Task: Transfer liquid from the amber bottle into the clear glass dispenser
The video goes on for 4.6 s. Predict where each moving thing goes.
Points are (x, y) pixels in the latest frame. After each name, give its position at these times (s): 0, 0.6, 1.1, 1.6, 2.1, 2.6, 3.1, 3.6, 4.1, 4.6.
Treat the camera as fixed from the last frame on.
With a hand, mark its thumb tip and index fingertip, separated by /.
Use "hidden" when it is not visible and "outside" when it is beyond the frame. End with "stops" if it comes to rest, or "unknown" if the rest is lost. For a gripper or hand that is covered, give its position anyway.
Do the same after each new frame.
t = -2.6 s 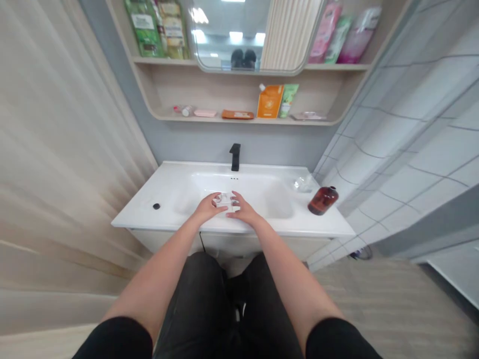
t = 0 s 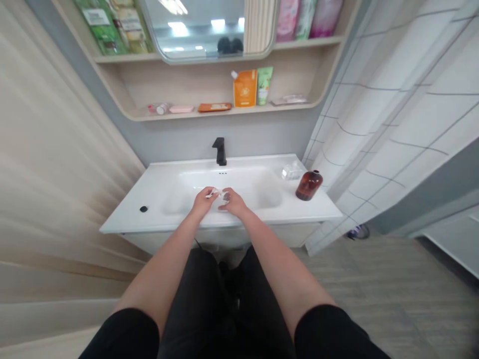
clear dispenser bottle: (223, 199) (221, 199) (221, 199) (220, 200) (221, 200) (221, 199) (221, 198) (220, 199) (218, 198) (141, 193)
white dispenser pump: (215, 192) (214, 192) (213, 191) (214, 191) (215, 191) (215, 191) (214, 191) (214, 192) (211, 189) (133, 184)
left hand: (218, 193)/(216, 192) (218, 193)/(217, 193) (216, 195)/(215, 186) (214, 195)/(215, 187) (216, 194)/(215, 187) (215, 194)/(212, 183) (216, 194)/(212, 184) (219, 195)/(214, 185) (215, 193)/(211, 186) (138, 189)/(131, 182)
right hand: (218, 209)/(222, 193) (216, 209)/(222, 193) (216, 209)/(221, 193) (216, 209)/(221, 193) (216, 209)/(221, 192) (216, 208)/(221, 192) (216, 209)/(221, 192) (216, 209)/(221, 192) (215, 206)/(221, 187) (218, 199)/(220, 192)

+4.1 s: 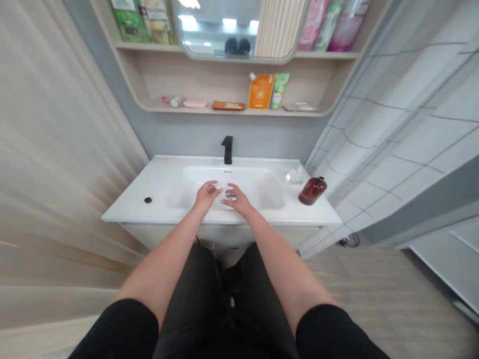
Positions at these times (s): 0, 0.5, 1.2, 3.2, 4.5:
clear dispenser bottle: (224, 195) (146, 184) hidden (150, 181) (150, 181)
white dispenser pump: (219, 186) (138, 175) hidden (145, 173) (145, 173)
square clear glass dispenser: (292, 177) (292, 177) (292, 177) (286, 174) (233, 195)
white dispenser pump: (299, 170) (299, 170) (299, 170) hidden (234, 190)
left hand: (223, 190)/(218, 183) (143, 179)/(137, 172) unknown
right hand: (220, 203)/(227, 186) (224, 197)/(225, 190) (224, 198)/(225, 193) (289, 167)/(291, 165) (228, 204)/(234, 193)

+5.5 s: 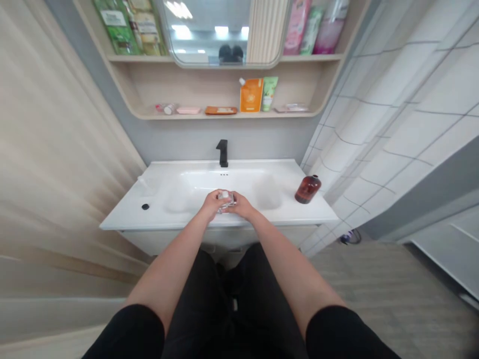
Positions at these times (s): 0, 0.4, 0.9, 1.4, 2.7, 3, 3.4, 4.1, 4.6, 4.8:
white dispenser pump: (225, 194) (225, 194) (226, 194) (226, 194) (225, 193) (224, 187) (224, 186) (200, 179) (117, 199) hidden
left hand: (232, 199)/(227, 196) (233, 201)/(228, 194) (233, 202)/(227, 194) (234, 201)/(226, 194) (233, 198)/(230, 194) (231, 194)/(227, 191) (229, 191)/(227, 189) (205, 185)/(200, 179) (118, 206)/(111, 213) (129, 208)/(121, 214)

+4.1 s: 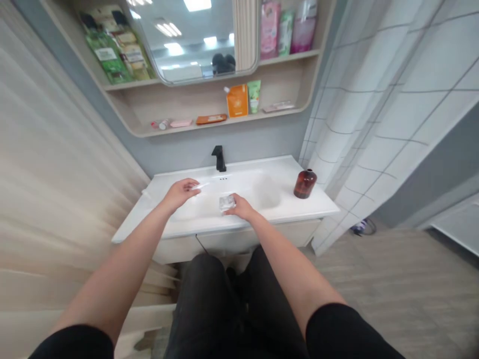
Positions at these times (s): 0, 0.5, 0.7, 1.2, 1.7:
white dispenser pump: (196, 186) (124, 214) hidden hidden hidden
left hand: (201, 193)/(196, 187) (126, 221)/(120, 228) (136, 222)/(129, 228) (174, 206)/(168, 193) (229, 211)/(226, 195)

